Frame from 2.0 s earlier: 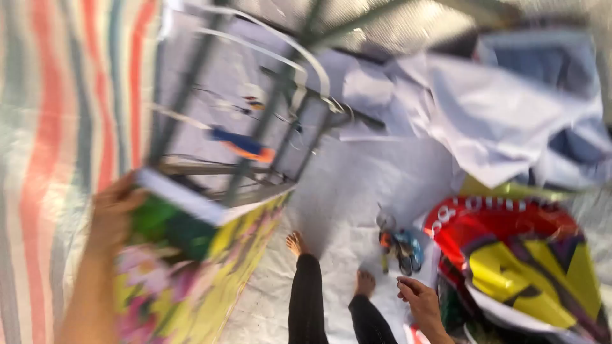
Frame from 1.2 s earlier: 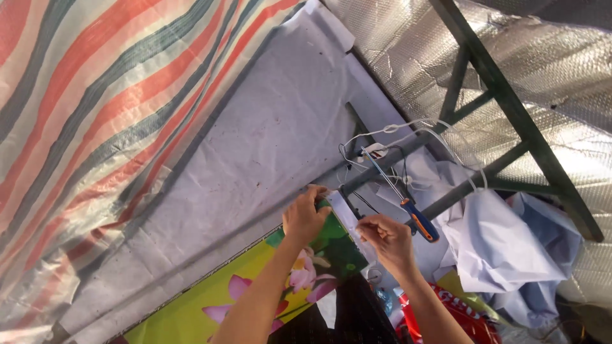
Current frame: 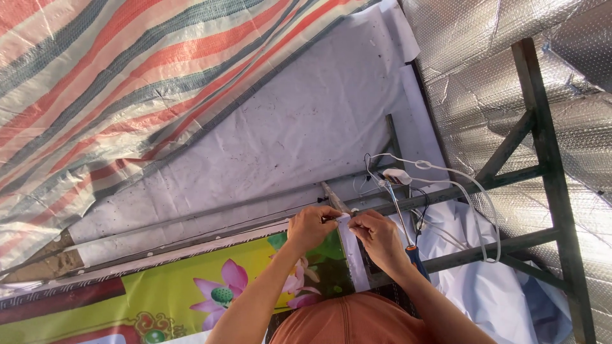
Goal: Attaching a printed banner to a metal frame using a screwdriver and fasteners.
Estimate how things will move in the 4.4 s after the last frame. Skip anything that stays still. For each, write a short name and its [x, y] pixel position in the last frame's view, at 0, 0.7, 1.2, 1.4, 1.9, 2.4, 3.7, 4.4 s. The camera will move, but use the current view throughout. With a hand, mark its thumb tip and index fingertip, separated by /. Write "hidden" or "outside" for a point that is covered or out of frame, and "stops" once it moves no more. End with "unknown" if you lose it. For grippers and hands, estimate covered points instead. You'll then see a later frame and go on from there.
blue and orange screwdriver: [410, 247] [410, 247] [410, 247] [410, 247] [410, 247] [410, 247] [382, 279] [338, 267]
right hand: [351, 225]/[349, 223] [343, 223]/[341, 224] [347, 216]/[346, 213] [348, 222]/[347, 217] [344, 215]/[347, 218] [345, 220]/[347, 216] [425, 287]/[422, 268] [407, 270]/[404, 243]

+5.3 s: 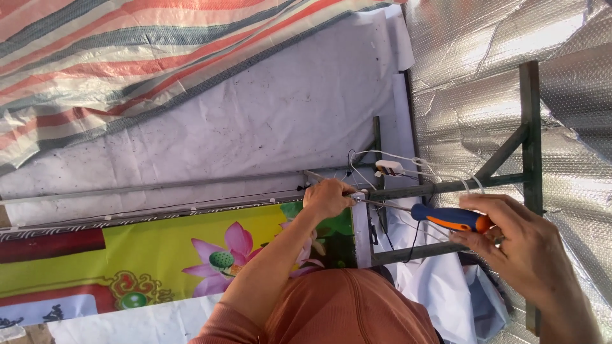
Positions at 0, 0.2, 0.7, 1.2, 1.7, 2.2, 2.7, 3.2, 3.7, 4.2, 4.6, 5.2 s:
right hand: [461, 239]/[463, 205] [454, 244]/[466, 211] [464, 238]/[456, 217] [464, 251]/[465, 203] [462, 242]/[468, 213] [455, 243]/[470, 217] [452, 247]/[452, 217] [436, 252]/[442, 211] [431, 242]/[450, 213] [439, 246]/[436, 224] [435, 243]/[451, 214] [432, 245]/[447, 214]

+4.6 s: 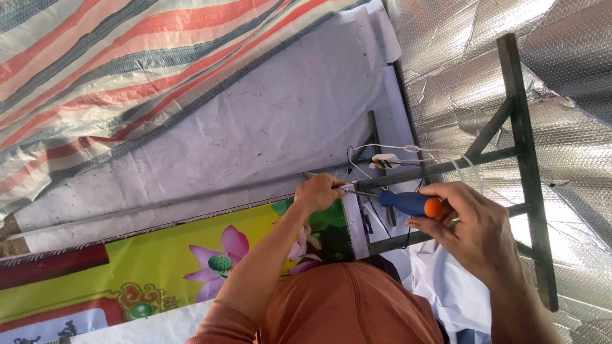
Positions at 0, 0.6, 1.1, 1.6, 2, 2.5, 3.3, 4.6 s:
yellow printed lotus banner: [172, 266] [170, 265] [169, 266] [172, 267] [170, 267] [170, 267] [169, 267] [159, 271]
right hand: [414, 224]/[427, 194] [409, 226]/[419, 194] [427, 215]/[411, 197] [419, 228]/[411, 203] [409, 227]/[413, 191] [430, 224]/[405, 211] [427, 226]/[411, 215] [370, 190]/[365, 193]

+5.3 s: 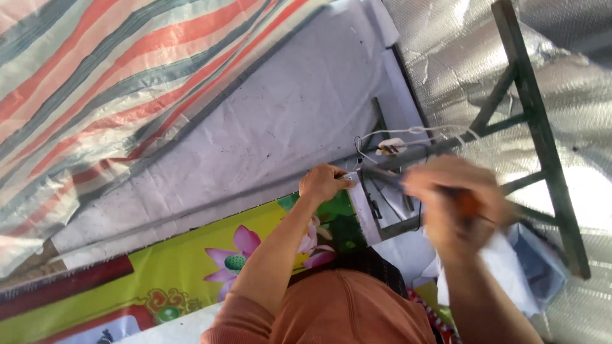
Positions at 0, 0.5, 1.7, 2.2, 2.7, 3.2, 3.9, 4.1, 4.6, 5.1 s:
blue and orange screwdriver: [421, 186] [464, 312] outside outside outside outside outside outside outside outside
yellow printed lotus banner: [182, 272] [152, 268] [152, 268] [152, 268] [139, 270] [173, 266] outside outside outside outside
left hand: [354, 183]/[348, 177] [286, 194]/[283, 178] [171, 323]/[157, 307] outside/[51, 343] outside outside outside outside outside outside
right hand: [428, 182]/[420, 183] [499, 319]/[505, 321] outside outside outside outside outside outside outside outside

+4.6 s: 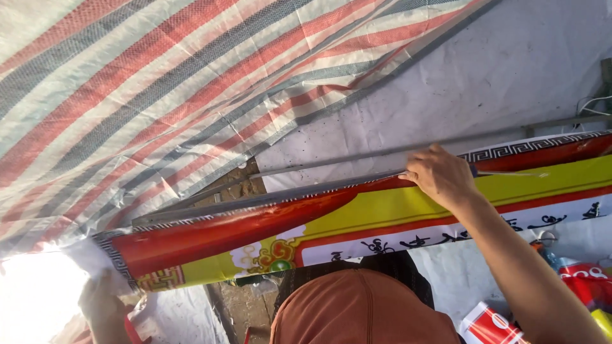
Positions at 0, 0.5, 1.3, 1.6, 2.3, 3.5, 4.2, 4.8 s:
blue and orange screwdriver: [478, 172] [476, 188] [465, 179] [457, 179] [447, 177] [490, 178] stops
yellow printed lotus banner: [368, 218] [375, 216] [365, 209] [354, 207] [359, 205] [378, 210] [378, 215] [379, 209]
left hand: [107, 274]/[112, 274] [83, 275]/[93, 276] [316, 179]/[313, 180] [313, 174]/[310, 174] [374, 165]/[370, 166] [375, 161]/[372, 166] [368, 161]/[370, 167] [382, 167]/[380, 155]
right hand: [403, 178]/[417, 175] [398, 171]/[415, 171] [396, 164]/[406, 167] [392, 161]/[405, 170] [389, 162]/[398, 165] [442, 154]/[446, 155] [436, 152]/[448, 161] [439, 155]/[438, 163]

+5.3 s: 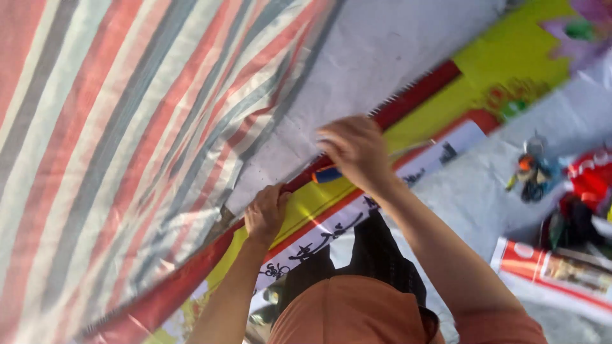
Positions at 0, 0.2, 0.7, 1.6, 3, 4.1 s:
yellow printed lotus banner: [325, 205] [336, 189] [346, 183] [322, 210] [296, 215] [272, 199]
left hand: [292, 194]/[281, 188] [293, 188]/[279, 188] [291, 183]/[280, 186] [295, 184]/[284, 180] [224, 224]/[221, 222] [185, 184]/[183, 199]
right hand: [321, 144]/[322, 137] [411, 202]/[415, 194] [310, 264]/[334, 238] [303, 251]/[318, 239] [288, 264]/[324, 250] [284, 218]/[313, 210]

